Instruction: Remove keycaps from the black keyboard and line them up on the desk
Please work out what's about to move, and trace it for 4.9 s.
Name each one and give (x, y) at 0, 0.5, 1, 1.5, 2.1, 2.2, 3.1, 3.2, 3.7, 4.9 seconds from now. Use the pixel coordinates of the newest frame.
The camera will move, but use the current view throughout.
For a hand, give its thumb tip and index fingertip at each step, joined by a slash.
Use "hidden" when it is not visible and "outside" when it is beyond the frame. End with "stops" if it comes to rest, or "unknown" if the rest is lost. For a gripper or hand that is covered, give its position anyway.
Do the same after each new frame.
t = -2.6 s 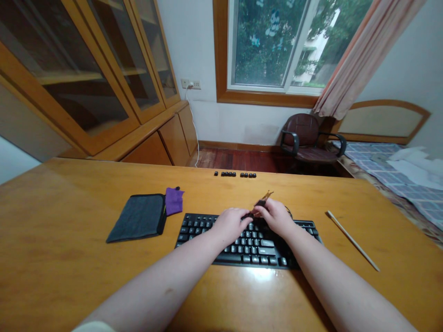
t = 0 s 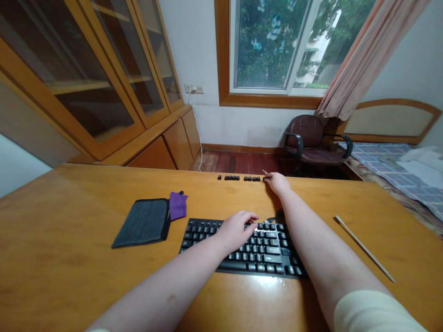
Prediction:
wire keycap puller: (269, 175) (279, 163) (274, 173) (267, 175) (273, 167) (276, 170) (264, 213) (265, 214) (266, 217) (277, 206)
left hand: (255, 225)/(258, 221) (258, 230)/(259, 219) (260, 234)/(260, 221) (259, 235)/(260, 222) (259, 234)/(261, 222) (259, 233)/(261, 221) (264, 229)/(260, 224) (263, 228)/(260, 225) (262, 229)/(260, 226) (260, 219)/(263, 209)
right hand: (265, 180)/(265, 178) (275, 166)/(274, 168) (270, 180)/(270, 176) (265, 182)/(264, 179) (270, 173)/(267, 174) (273, 174)/(267, 178) (260, 218)/(258, 220) (260, 218)/(259, 221) (263, 223)/(260, 223) (270, 209)/(268, 210)

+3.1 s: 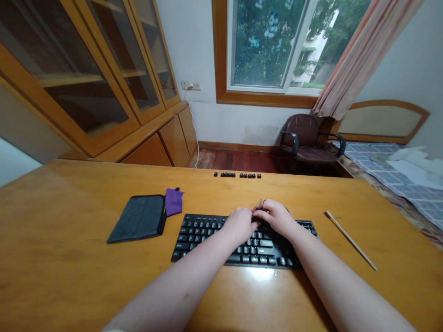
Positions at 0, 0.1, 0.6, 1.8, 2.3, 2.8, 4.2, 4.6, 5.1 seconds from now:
wire keycap puller: (259, 208) (260, 209) (261, 212) (272, 201) (268, 206) (276, 205) (267, 172) stops
black keycap: hidden hidden hidden (255, 208) (255, 209) (255, 206) (264, 176) stops
left hand: (259, 223)/(255, 219) (258, 223)/(255, 220) (257, 223)/(255, 221) (255, 214)/(258, 204) (256, 214)/(261, 207) (255, 204)/(253, 203) (251, 205)/(254, 205) stops
right hand: (255, 213)/(254, 215) (255, 213)/(254, 216) (258, 218)/(255, 218) (265, 204)/(263, 205) (262, 210)/(259, 212) (270, 208)/(267, 209) (265, 177)/(265, 176) stops

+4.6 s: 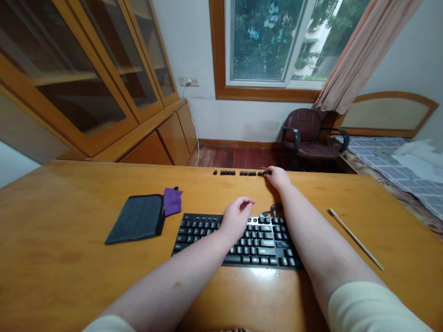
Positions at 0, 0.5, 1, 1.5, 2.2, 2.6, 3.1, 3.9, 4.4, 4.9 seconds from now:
wire keycap puller: (267, 170) (267, 169) (262, 171) (282, 150) (267, 204) (265, 206) (264, 210) (272, 202) (274, 208) (271, 210)
left hand: (251, 205)/(254, 204) (251, 205)/(254, 204) (251, 205)/(254, 204) (255, 211)/(258, 207) (264, 226)/(262, 217) (264, 226)/(262, 219) (264, 223)/(262, 221) (260, 216)/(263, 208) (257, 212)/(261, 204) (258, 208)/(259, 203)
right hand: (265, 175)/(265, 173) (265, 174)/(265, 172) (261, 174)/(260, 172) (279, 154)/(275, 157) (263, 208)/(263, 210) (260, 212)/(261, 213) (261, 217)/(260, 218) (266, 206)/(264, 207) (266, 211)/(262, 210) (266, 211)/(259, 206)

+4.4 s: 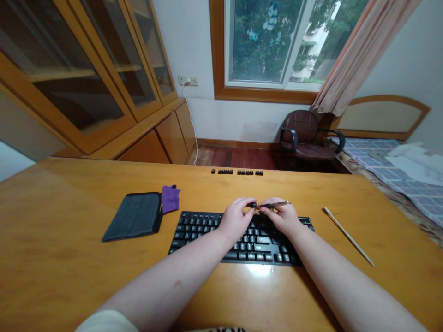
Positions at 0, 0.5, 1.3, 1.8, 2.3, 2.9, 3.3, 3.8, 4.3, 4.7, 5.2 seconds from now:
wire keycap puller: (270, 206) (267, 207) (272, 166) (268, 170) (265, 169) (260, 169) (273, 165) (288, 165) (270, 200) (267, 200) (262, 202)
black keycap: (253, 205) (253, 203) (265, 172) stops
left hand: (253, 209)/(257, 202) (254, 206)/(255, 201) (253, 206)/(254, 202) (253, 206)/(257, 204) (255, 206)/(257, 205) (254, 206)/(257, 204) (254, 206)/(257, 205) (262, 222)/(264, 214) (263, 228)/(261, 213) (255, 228)/(254, 213) (258, 222)/(255, 216)
right hand: (262, 208)/(259, 208) (262, 209)/(256, 204) (267, 172)/(269, 170) (265, 175)/(266, 173) (263, 173)/(263, 169) (259, 174)/(258, 173) (270, 168)/(269, 166) (285, 163)/(276, 164) (267, 201)/(269, 207) (265, 203)/(266, 208) (260, 204)/(262, 210)

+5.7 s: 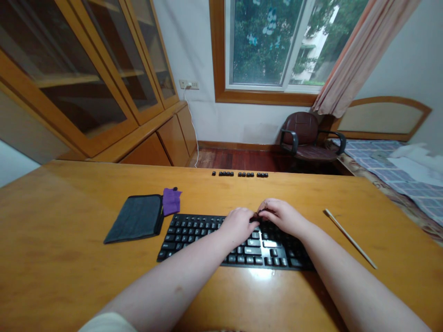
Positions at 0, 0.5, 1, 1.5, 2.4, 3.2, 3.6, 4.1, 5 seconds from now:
wire keycap puller: (260, 212) (262, 209) (263, 207) (262, 210) (271, 203) (271, 209) (265, 211) (280, 175) (276, 172)
black keycap: hidden hidden hidden hidden (256, 210) (254, 206) (258, 210) (276, 177) (271, 175)
left hand: (258, 224)/(255, 220) (259, 224)/(256, 220) (258, 223)/(255, 220) (258, 223)/(254, 222) (257, 216)/(259, 207) (253, 206)/(255, 204) (254, 209)/(255, 203) (253, 211)/(256, 208) (255, 213)/(258, 211)
right hand: (259, 213)/(259, 217) (259, 215)/(258, 216) (260, 214)/(258, 215) (259, 216)/(258, 217) (264, 208)/(261, 210) (267, 214)/(263, 213) (262, 213)/(256, 209) (276, 179)/(276, 177) (271, 176)/(272, 172)

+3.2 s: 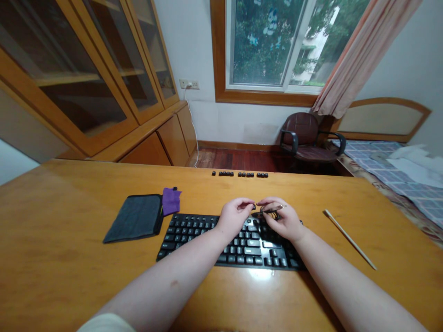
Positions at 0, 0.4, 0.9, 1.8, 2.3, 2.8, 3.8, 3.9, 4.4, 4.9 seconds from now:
wire keycap puller: (271, 209) (264, 212) (280, 175) (276, 172) (276, 196) (265, 205) (258, 220) (259, 220) (262, 213) (276, 205)
black keycap: (253, 207) (257, 211) (276, 177) (271, 175) stops
left hand: (252, 206)/(255, 204) (254, 209)/(255, 203) (253, 211)/(255, 208) (254, 213)/(258, 211) (261, 229)/(262, 214) (251, 232)/(256, 216) (253, 227)/(255, 226) (253, 227)/(255, 225) (258, 226)/(256, 223) (260, 220)/(261, 211)
right hand: (266, 214)/(263, 213) (261, 214)/(256, 209) (276, 179)/(276, 177) (271, 176)/(272, 173) (273, 198)/(269, 196) (263, 209)/(263, 211) (255, 226)/(254, 225) (256, 226)/(255, 224) (259, 217)/(258, 219) (269, 208)/(265, 211)

